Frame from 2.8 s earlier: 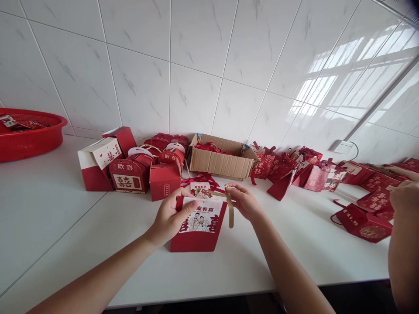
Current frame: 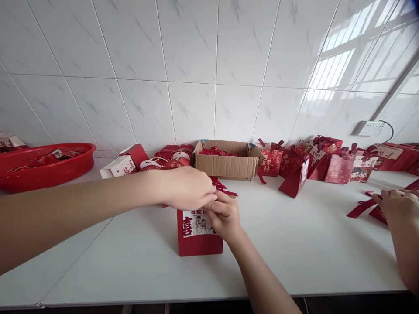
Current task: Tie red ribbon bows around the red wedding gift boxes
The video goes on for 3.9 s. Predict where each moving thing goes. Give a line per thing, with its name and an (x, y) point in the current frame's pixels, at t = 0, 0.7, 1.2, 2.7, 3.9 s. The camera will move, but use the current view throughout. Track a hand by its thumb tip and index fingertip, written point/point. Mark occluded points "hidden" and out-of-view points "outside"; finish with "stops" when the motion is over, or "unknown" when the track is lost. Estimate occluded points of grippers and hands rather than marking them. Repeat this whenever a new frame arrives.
red gift box with wedding couple card: (200, 232) (196, 234) (197, 232) (208, 238) (218, 153)
gold ribbon strip: hidden hidden (227, 312) (198, 230) (206, 154)
right hand: (207, 203)/(194, 206) (206, 204)/(194, 204) (235, 273)/(230, 276) (207, 227)/(218, 230) (225, 153)/(235, 150)

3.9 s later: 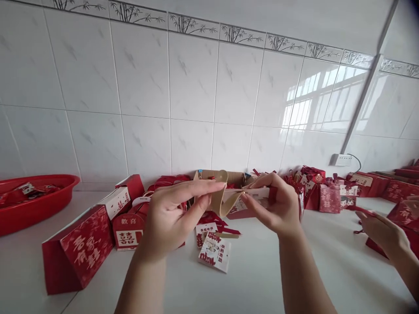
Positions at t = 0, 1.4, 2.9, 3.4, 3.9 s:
red gift box with wedding couple card: (241, 201) (235, 198) (241, 200) (229, 224) (220, 239)
gold ribbon strip: (228, 201) (219, 224) (218, 198) (218, 191) (213, 190)
left hand: (211, 194)/(224, 185) (228, 214)/(233, 214) (234, 201)/(221, 189) (229, 197)/(218, 187) (221, 193)/(218, 192)
right hand: (243, 198)/(253, 195) (244, 208)/(246, 218) (239, 201)/(245, 210) (227, 204)/(238, 202) (221, 207)/(222, 195)

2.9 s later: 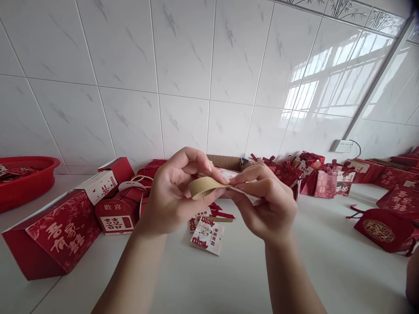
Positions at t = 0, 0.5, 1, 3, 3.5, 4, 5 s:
red gift box with wedding couple card: (236, 188) (222, 213) (210, 229) (269, 192) stops
gold ribbon strip: (206, 186) (207, 177) (202, 176) hidden hidden hidden hidden
red floral gift box with calligraphy: (56, 234) (56, 234) (56, 234) hidden (60, 236) (124, 278) (205, 264)
left hand: (226, 190)/(209, 175) (221, 184)/(208, 172) (211, 179)/(208, 178) unknown
right hand: (233, 189)/(239, 201) (218, 192)/(231, 189) (211, 196)/(213, 181) (261, 162)/(261, 153) (229, 199)/(229, 194) (222, 215)/(222, 220) (222, 226)/(218, 237)

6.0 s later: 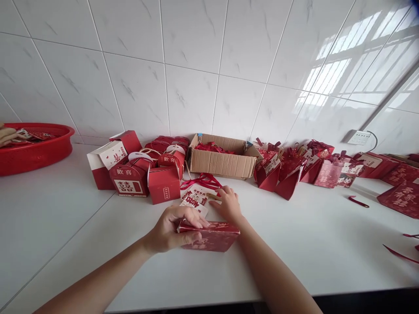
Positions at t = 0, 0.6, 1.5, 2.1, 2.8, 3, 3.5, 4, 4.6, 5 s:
red floral gift box with calligraphy: (209, 236) (212, 207) (207, 180) (207, 180) (207, 180) (207, 180) (214, 192) stops
gold ribbon strip: hidden (234, 190) (232, 172) (218, 169) (217, 162) (225, 159) hidden hidden (242, 181) (241, 181)
left hand: (200, 239)/(197, 233) (210, 190)/(204, 193) (209, 170)/(218, 155) (210, 166)/(216, 172) (214, 154)/(216, 158) (217, 149)/(222, 152) (218, 185)/(215, 178) (217, 184)/(213, 174) (218, 179)/(215, 179) (217, 174)/(213, 175)
right hand: (213, 200)/(214, 192) (236, 186)/(232, 184) (240, 172)/(228, 182) (221, 169)/(208, 175) (221, 160)/(213, 160) (228, 159)/(223, 160) (231, 181)/(229, 182) (230, 176)/(228, 176) (224, 167)/(225, 167) (226, 166)/(226, 167)

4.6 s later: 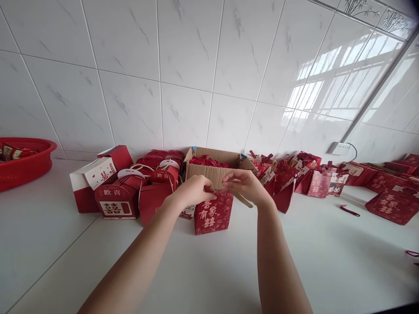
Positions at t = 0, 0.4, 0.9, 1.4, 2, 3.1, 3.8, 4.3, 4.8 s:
red floral gift box with calligraphy: (213, 212) (212, 210) (216, 205) (220, 202) (224, 195) (231, 217) (234, 217) (239, 213) (237, 192)
gold ribbon strip: (241, 198) (239, 197) (234, 197) (234, 194) (219, 173) (221, 218) (222, 212) (222, 214) (221, 210)
left hand: (216, 197)/(213, 197) (216, 191)/(211, 192) (219, 179)/(213, 187) (225, 179)/(222, 182) (212, 180)/(200, 184) (223, 206)/(235, 207) (233, 203)/(244, 199) (231, 207)/(243, 203) (227, 196)/(241, 201)
right hand: (223, 185)/(224, 184) (225, 183)/(224, 183) (220, 186)/(219, 185) (225, 177)/(229, 174) (227, 171)/(236, 175) (239, 223)/(249, 219) (242, 218)/(251, 217) (241, 216)/(250, 213) (241, 203)/(249, 203)

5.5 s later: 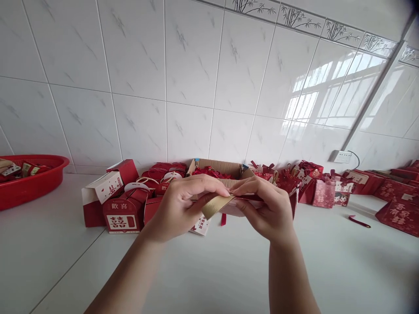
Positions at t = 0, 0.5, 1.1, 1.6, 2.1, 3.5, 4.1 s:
red floral gift box with calligraphy: (237, 205) (234, 207) (218, 208) (257, 207) hidden (264, 195) (264, 195)
gold ribbon strip: (215, 206) (213, 203) (215, 178) (257, 184) hidden hidden hidden
red and white gift box with cartoon couple: (101, 196) (101, 196) (101, 196) (101, 196) (101, 196) (81, 184) (234, 261)
left hand: (223, 199)/(233, 199) (223, 198)/(224, 199) (221, 186)/(216, 176) (215, 185)/(211, 160) (197, 177)/(192, 152) (88, 167)/(52, 153) (232, 254)/(226, 216)
right hand: (235, 199)/(235, 199) (234, 198)/(234, 202) (224, 219)/(231, 199) (263, 213)/(269, 204) unknown

